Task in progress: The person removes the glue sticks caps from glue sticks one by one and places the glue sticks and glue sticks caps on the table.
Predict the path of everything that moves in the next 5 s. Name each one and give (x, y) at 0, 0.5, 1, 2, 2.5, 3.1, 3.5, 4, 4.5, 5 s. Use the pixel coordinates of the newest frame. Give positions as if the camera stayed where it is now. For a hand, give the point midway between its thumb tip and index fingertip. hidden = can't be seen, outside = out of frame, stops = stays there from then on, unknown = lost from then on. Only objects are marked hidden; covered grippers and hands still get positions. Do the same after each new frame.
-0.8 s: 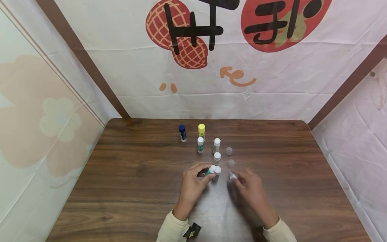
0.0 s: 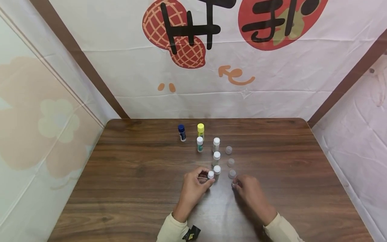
small green glue stick: (210, 177) (216, 183) stops
larger green glue stick: (200, 147) (200, 147) (200, 147) (200, 147) (200, 147) (200, 145) (199, 147) (199, 155) (199, 164) (201, 170)
larger white cap: (200, 139) (200, 139) (200, 139) (200, 139) (200, 139) (200, 140) (200, 142) (202, 149) (203, 157) (208, 163)
left hand: (205, 177) (209, 182) (209, 182) (207, 182) (191, 160) (192, 142) (192, 146) (192, 153) (194, 161) (198, 167)
right hand: (226, 185) (227, 185) (227, 185) (228, 185) (227, 185) (228, 185) (228, 185) (228, 185) (227, 184) (228, 176)

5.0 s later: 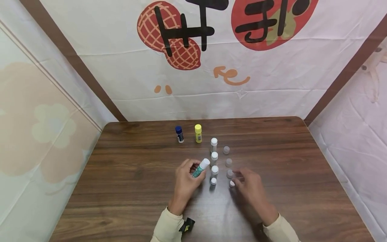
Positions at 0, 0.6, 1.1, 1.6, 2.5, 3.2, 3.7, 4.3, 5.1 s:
larger green glue stick: (199, 171) (206, 175) (210, 174) (211, 175) (208, 195) (219, 212) (197, 189) (196, 181) (197, 180)
larger white cap: (205, 163) (215, 172) (221, 174) (221, 175) (220, 186) (227, 185) (241, 180) stops
left hand: (195, 168) (205, 173) (207, 173) (209, 172) (207, 190) (213, 205) (191, 189) (190, 180) (190, 180)
right hand: (225, 175) (220, 167) (213, 170) (211, 173) (210, 186) (218, 183) (232, 180) stops

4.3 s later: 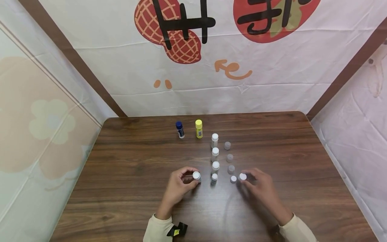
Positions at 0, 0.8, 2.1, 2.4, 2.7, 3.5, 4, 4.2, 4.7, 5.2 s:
left hand: (190, 177) (191, 176) (190, 178) (185, 174) (180, 167) (170, 136) (172, 130) (173, 130) (174, 130) (174, 135)

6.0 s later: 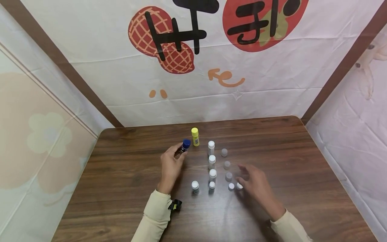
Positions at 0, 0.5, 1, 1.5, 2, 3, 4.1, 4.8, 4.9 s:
dark blue glue stick: (181, 151) (192, 154) (204, 161) (215, 162) (215, 163) (192, 155) (190, 158) (192, 166) (192, 168)
dark blue cap: (186, 143) (203, 149) (215, 156) (224, 160) (224, 161) (238, 164) (240, 171) stops
left hand: (177, 148) (187, 152) (199, 158) (206, 161) (206, 163) (186, 157) (183, 160) (186, 167) (186, 168)
right hand: (230, 172) (218, 165) (215, 159) (217, 160) (217, 160) (229, 163) (232, 172) stops

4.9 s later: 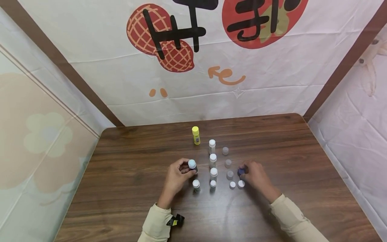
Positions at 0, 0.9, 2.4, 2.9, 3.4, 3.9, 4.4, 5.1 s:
yellow cap: (195, 130) (195, 130) (195, 130) (195, 130) (196, 130) (196, 130) (197, 132) (203, 137)
left hand: (186, 167) (187, 172) (182, 144) (183, 138) (186, 135) (189, 136) (189, 139) (189, 143)

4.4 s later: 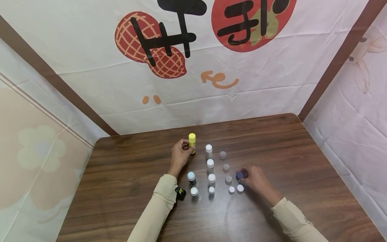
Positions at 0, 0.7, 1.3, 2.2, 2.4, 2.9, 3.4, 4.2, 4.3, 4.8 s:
yellow glue stick: (192, 146) (190, 149) (192, 150) (206, 158) (207, 159) (208, 160) (203, 164) (201, 173) (201, 173) (195, 165)
yellow cap: (192, 137) (198, 143) (203, 144) (218, 155) (218, 157) (220, 157) (219, 158) (218, 161) (220, 161) (227, 157)
left hand: (185, 145) (184, 149) (185, 150) (197, 158) (198, 159) (200, 161) (198, 167) (194, 173) (194, 173) (186, 164)
right hand: (232, 176) (236, 165) (222, 158) (215, 155) (215, 155) (214, 157) (211, 155) (210, 160) (211, 160) (219, 156)

